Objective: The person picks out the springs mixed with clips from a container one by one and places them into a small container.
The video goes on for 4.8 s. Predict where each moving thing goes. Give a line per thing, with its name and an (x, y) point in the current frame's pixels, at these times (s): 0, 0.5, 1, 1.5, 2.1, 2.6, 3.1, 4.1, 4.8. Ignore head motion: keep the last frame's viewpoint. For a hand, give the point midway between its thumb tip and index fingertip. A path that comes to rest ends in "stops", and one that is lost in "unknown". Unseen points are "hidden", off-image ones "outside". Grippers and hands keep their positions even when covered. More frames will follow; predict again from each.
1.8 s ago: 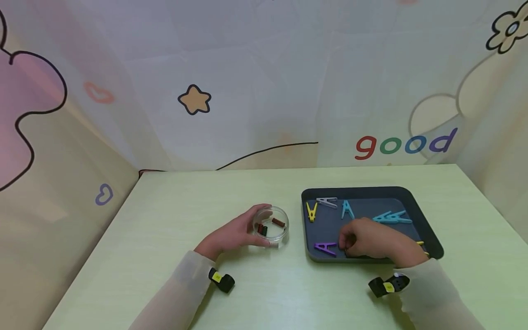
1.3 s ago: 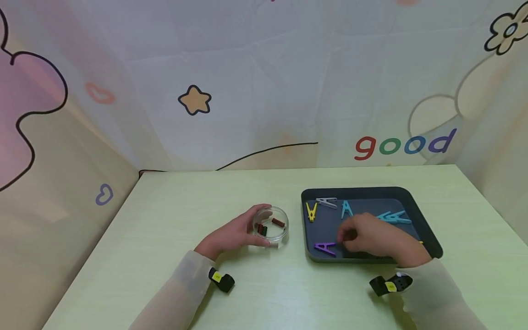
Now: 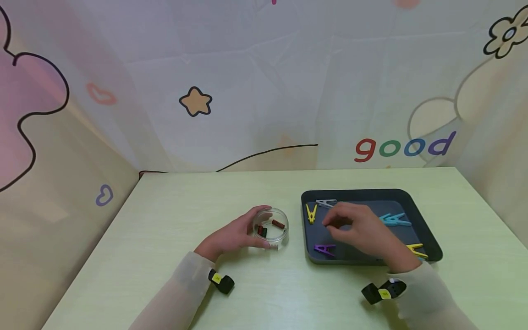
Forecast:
small dark spring: (324, 226) (317, 223) (310, 220) (301, 221) (289, 221) (286, 221) (283, 225) (281, 230) (278, 232)
right hand: (324, 223) (317, 221) (310, 218) (302, 215) (291, 215) (288, 217) (285, 223) stops

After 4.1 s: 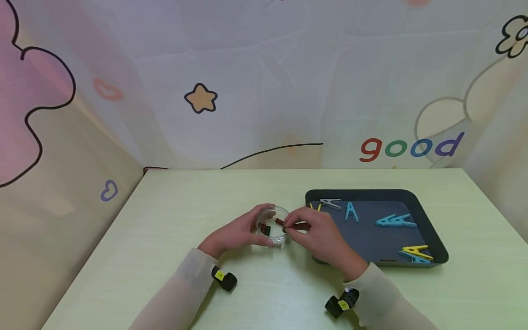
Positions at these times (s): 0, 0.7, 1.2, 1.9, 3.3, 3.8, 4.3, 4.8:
right hand: (288, 225) (289, 224) (292, 220) (305, 219) (335, 234) (344, 239) (352, 246) (360, 250)

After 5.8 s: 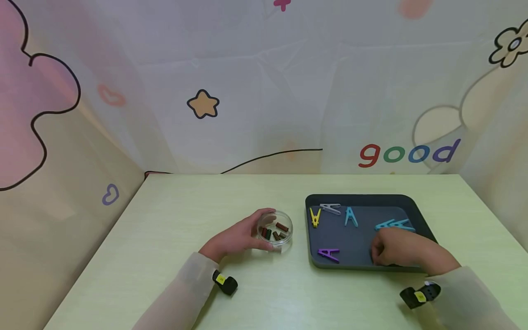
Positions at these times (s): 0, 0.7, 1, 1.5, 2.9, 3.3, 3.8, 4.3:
small brown spring: (375, 262) (368, 253) (360, 241) (347, 228) (317, 222) (309, 221) (295, 224) (282, 230)
right hand: (372, 257) (364, 246) (356, 237) (345, 226) (316, 222) (309, 220) (296, 222) (285, 228)

